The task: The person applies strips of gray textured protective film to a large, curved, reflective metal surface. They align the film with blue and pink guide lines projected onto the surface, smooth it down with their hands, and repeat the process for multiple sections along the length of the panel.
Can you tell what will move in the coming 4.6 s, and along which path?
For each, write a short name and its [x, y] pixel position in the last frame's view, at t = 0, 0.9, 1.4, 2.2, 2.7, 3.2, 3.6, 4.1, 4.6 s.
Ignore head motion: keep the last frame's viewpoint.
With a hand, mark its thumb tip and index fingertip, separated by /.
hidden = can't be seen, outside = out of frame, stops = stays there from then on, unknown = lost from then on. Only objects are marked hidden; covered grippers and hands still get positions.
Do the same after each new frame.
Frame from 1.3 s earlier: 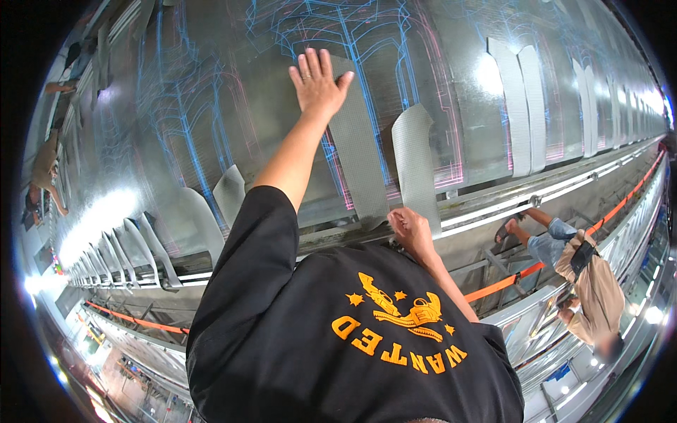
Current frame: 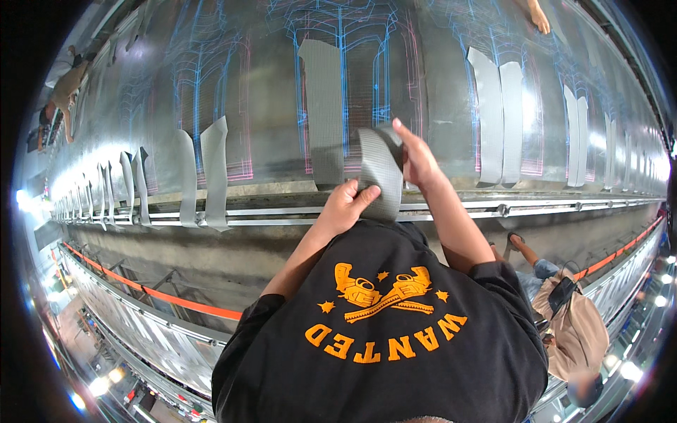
gray textured strip: [380, 169] [365, 109] [365, 108] [367, 109] [364, 110] [364, 109] [365, 111] [364, 107] [361, 114]
left hand: [377, 189]/[377, 189] [346, 166]/[346, 177] [351, 166]/[349, 183] stops
right hand: [393, 124]/[384, 134] [365, 48]/[374, 51] [364, 50]/[374, 52] [365, 50]/[377, 51] [366, 48]/[379, 51] [365, 48]/[378, 51] [364, 51]/[376, 53] [368, 49]/[385, 41] [339, 83]/[345, 60]

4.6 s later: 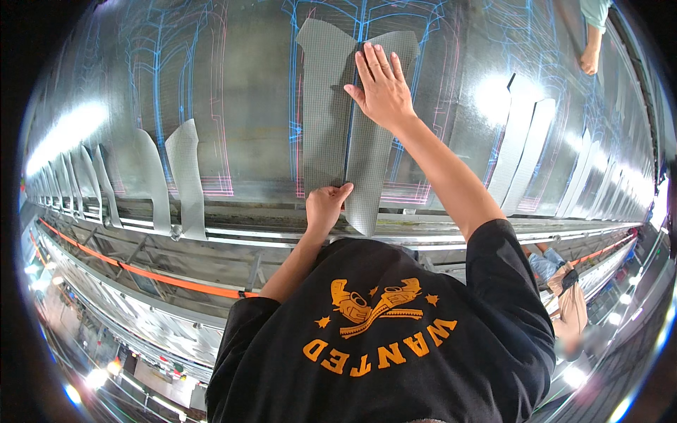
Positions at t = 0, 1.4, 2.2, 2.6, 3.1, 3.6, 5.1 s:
gray textured strip: [187, 178] [187, 178] [187, 178] [187, 178] [216, 165] [192, 178] [196, 133]
left hand: [351, 185]/[343, 200] [366, 219]/[358, 204] [271, 233]/[270, 223] [175, 211]/[176, 207] [161, 199]/[163, 198] [153, 202]/[147, 195] [190, 195]/[190, 201]
right hand: [347, 86]/[360, 53] [376, 76]/[398, 46] [352, 206]/[358, 180] [228, 206]/[231, 191] [217, 120]/[233, 118] [183, 134]/[191, 134] [188, 58]/[202, 43]

